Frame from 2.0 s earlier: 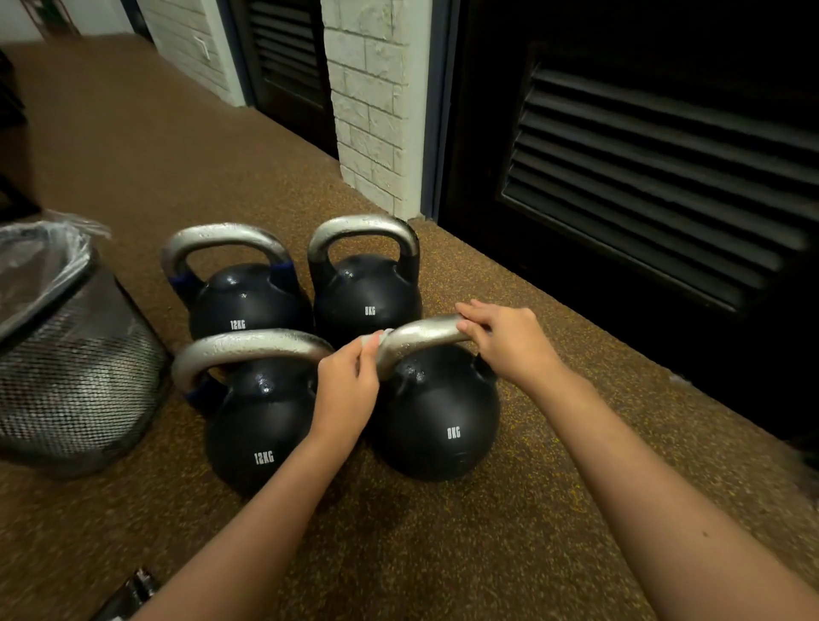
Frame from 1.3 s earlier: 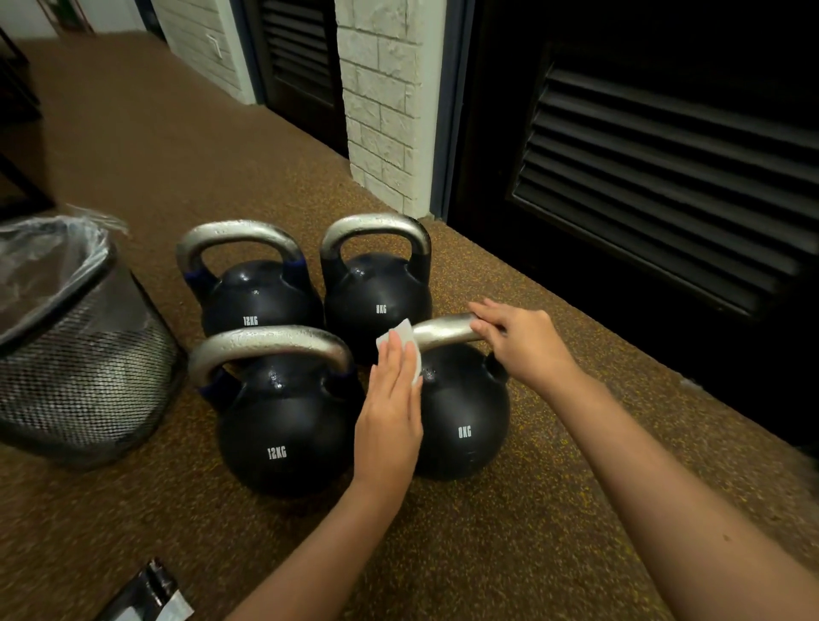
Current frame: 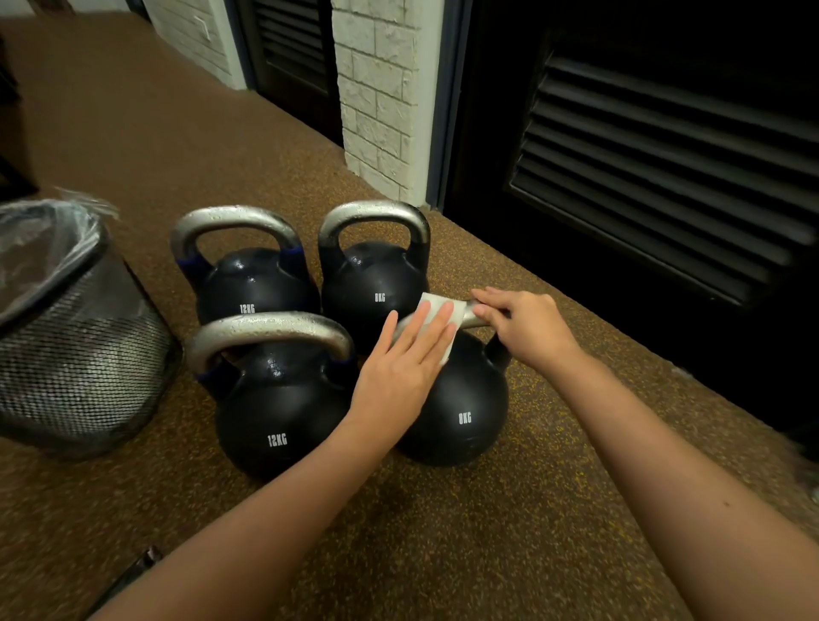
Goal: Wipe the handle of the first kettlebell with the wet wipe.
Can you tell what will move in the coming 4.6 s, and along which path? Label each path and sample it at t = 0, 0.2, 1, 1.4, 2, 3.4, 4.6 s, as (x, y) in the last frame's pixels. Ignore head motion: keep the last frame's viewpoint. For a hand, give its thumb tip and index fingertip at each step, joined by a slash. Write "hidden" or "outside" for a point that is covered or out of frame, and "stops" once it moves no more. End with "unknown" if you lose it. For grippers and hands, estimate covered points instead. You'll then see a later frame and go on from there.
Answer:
white wet wipe: (439, 318) (445, 309) (449, 302) (469, 306) (421, 313) (388, 338) (436, 336)
left hand: (435, 355)/(445, 315) (449, 332)/(453, 304) (445, 300)/(447, 300) (461, 334)/(462, 300) (430, 341)/(416, 304) (406, 346)/(397, 336) (428, 341)/(431, 335)
right hand: (475, 307)/(471, 286) (476, 307)/(472, 287) (500, 311)/(485, 285) (515, 325)/(487, 286) (499, 319)/(479, 304) (506, 320)/(483, 287) (511, 322)/(484, 277)

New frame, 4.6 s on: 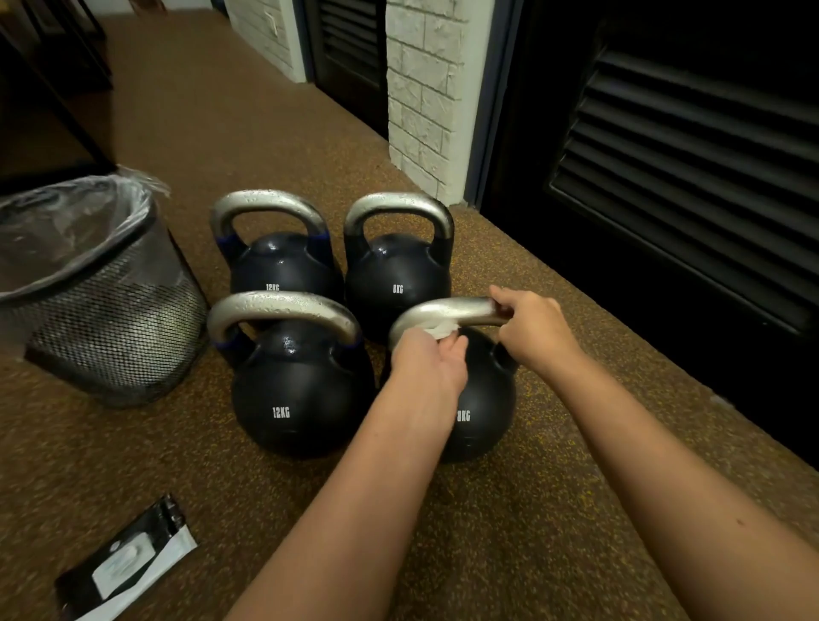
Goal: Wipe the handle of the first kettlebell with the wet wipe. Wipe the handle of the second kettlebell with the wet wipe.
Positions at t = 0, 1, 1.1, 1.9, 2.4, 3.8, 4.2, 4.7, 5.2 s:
white wet wipe: (440, 330) (416, 311) (409, 321) (473, 300) (495, 304) (411, 313) (409, 314) (371, 303) (368, 294)
left hand: (430, 334)/(437, 329) (425, 346)/(413, 306) (420, 356)/(405, 316) (470, 330)/(471, 296) (485, 310)/(489, 296) (416, 346)/(405, 306) (426, 347)/(414, 310) (354, 275)/(364, 279) (291, 293)/(297, 283)
right hand: (518, 324)/(496, 276) (491, 311)/(494, 279) (493, 310)/(494, 278) (526, 327)/(515, 276) (528, 332)/(515, 275) (522, 328)/(515, 273) (515, 327)/(512, 275) (382, 296)/(381, 267) (374, 289)/(373, 289)

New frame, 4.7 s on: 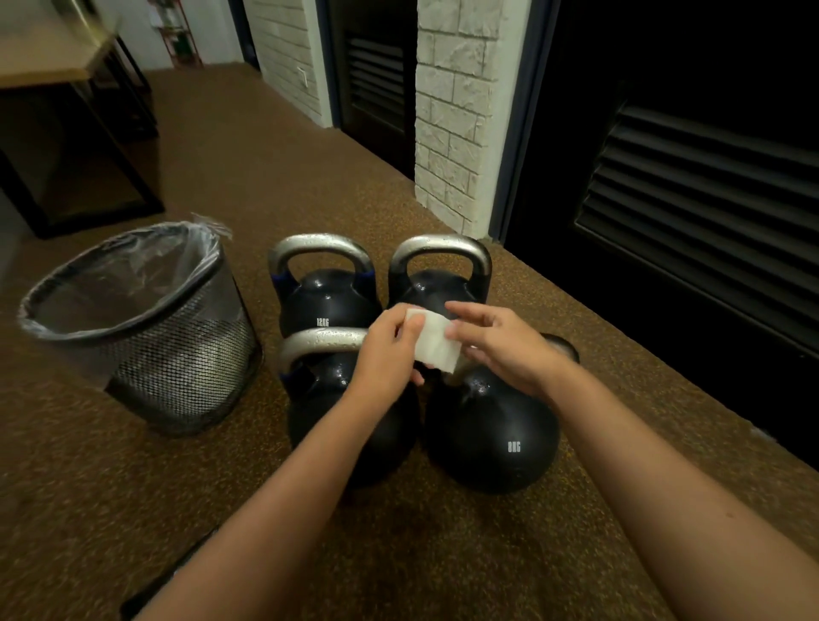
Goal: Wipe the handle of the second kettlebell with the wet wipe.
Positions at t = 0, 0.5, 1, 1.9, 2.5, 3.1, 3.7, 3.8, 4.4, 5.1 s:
white wet wipe: (435, 339) (427, 331) (398, 340) (410, 356) (411, 356) (385, 333) (392, 336) (392, 335) (408, 359) (396, 338)
left hand: (421, 314)/(430, 318) (360, 330)/(361, 321) (349, 347)/(353, 325) stops
right hand: (446, 334)/(440, 306) (433, 326)/(431, 326) (411, 361)/(399, 331) (407, 380)/(410, 337) (413, 382)/(409, 341) (404, 356)/(383, 338) (406, 365)/(393, 325) (405, 379)/(392, 327) (413, 414)/(409, 349) (408, 355)/(383, 338)

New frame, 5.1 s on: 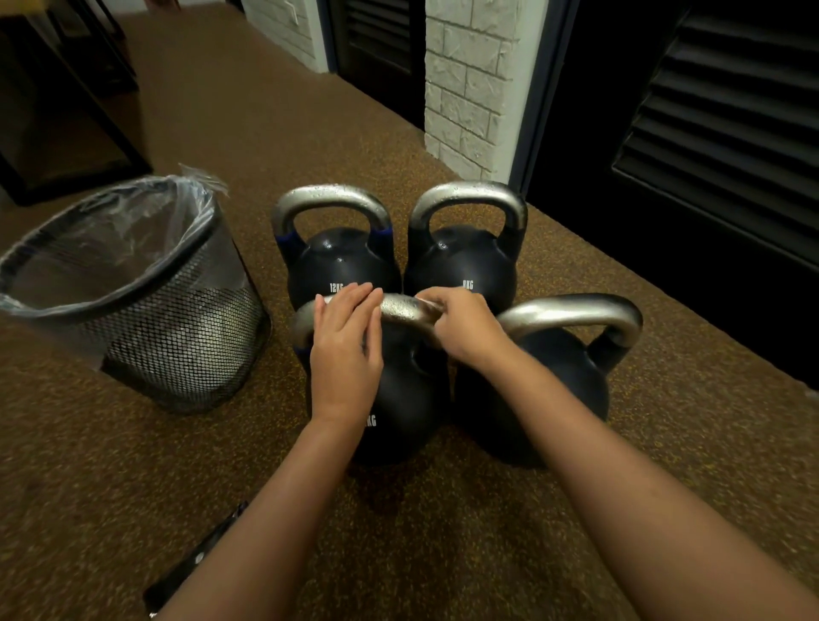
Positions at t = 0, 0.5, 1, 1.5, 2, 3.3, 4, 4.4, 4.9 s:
white wet wipe: (426, 302) (440, 313) (433, 404) (430, 340) (429, 345) (388, 292) (397, 290) (391, 296) (396, 311)
left hand: (375, 311)/(379, 291) (375, 312)/(379, 291) (375, 310)/(379, 291) (375, 311)/(380, 289) (375, 311)/(379, 291) (334, 337)/(330, 295) stops
right hand: (442, 322)/(411, 303) (453, 334)/(428, 302) (434, 406)/(425, 365) (432, 346)/(431, 333) (434, 350)/(430, 337) (410, 306)/(391, 298) (429, 344)/(402, 281) (428, 348)/(398, 295) (434, 359)/(395, 315)

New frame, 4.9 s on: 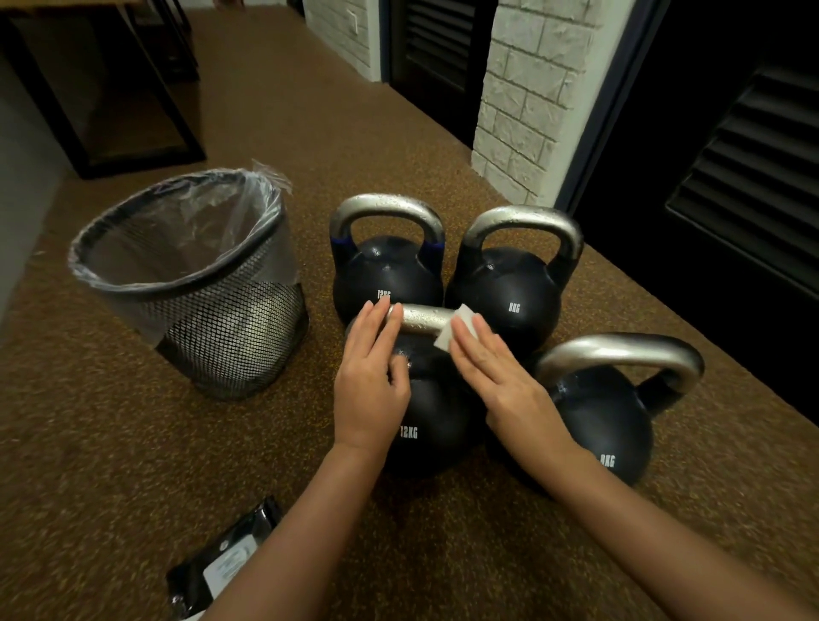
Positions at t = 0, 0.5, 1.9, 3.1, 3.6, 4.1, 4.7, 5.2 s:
white wet wipe: (454, 328) hidden (467, 324) (424, 348) (433, 351) (434, 305) (421, 303) (406, 303)
left hand: (391, 350)/(393, 303) (389, 350)/(393, 302) (391, 353)/(394, 303) (373, 356)/(391, 304) (374, 355)/(391, 303) (372, 360)/(374, 302) (385, 348)/(373, 308) (383, 349)/(372, 310)
right hand: (486, 380)/(454, 332) (504, 344)/(462, 324) (501, 401)/(468, 324) (437, 347)/(425, 329) (436, 363)/(422, 335) (458, 340)/(443, 286) (442, 339)/(427, 284) (435, 334)/(408, 278)

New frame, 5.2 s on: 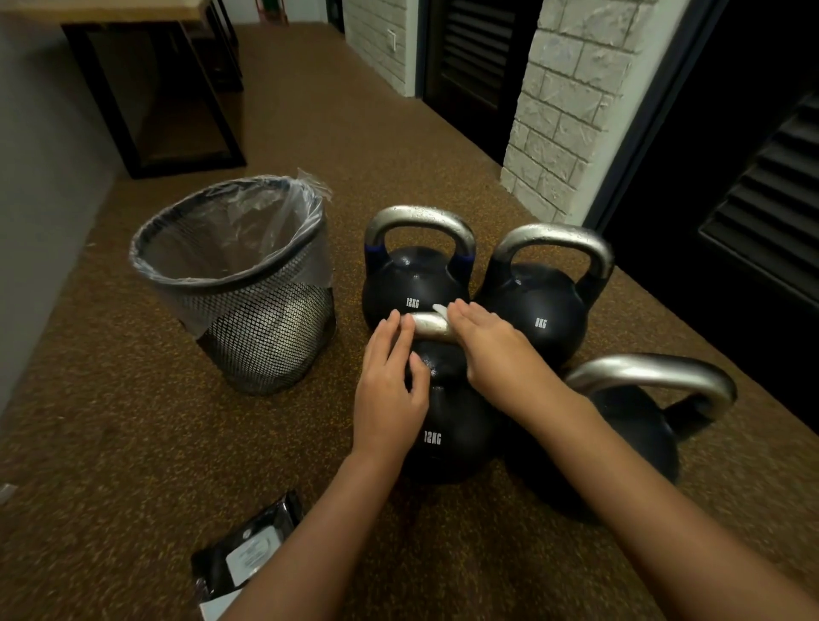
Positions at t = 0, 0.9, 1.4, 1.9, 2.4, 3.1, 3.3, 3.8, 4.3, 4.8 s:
white wet wipe: (440, 311) (455, 329) (452, 321) (437, 320) (453, 332) (445, 329) (434, 317) (435, 321) (435, 298) (432, 304)
left hand: (416, 355)/(406, 316) (410, 346)/(409, 315) (417, 319)/(426, 326) (428, 297)/(431, 303) (446, 337)/(448, 308) (425, 350)/(435, 309) (429, 332)/(434, 301) (416, 339)/(427, 307) (440, 296)/(426, 324) (419, 309)/(430, 314)
right hand: (467, 343)/(443, 288) (481, 392)/(457, 340) (491, 333)/(479, 308) (507, 331)/(503, 290) (487, 372)/(486, 297) (480, 378)/(488, 295) stops

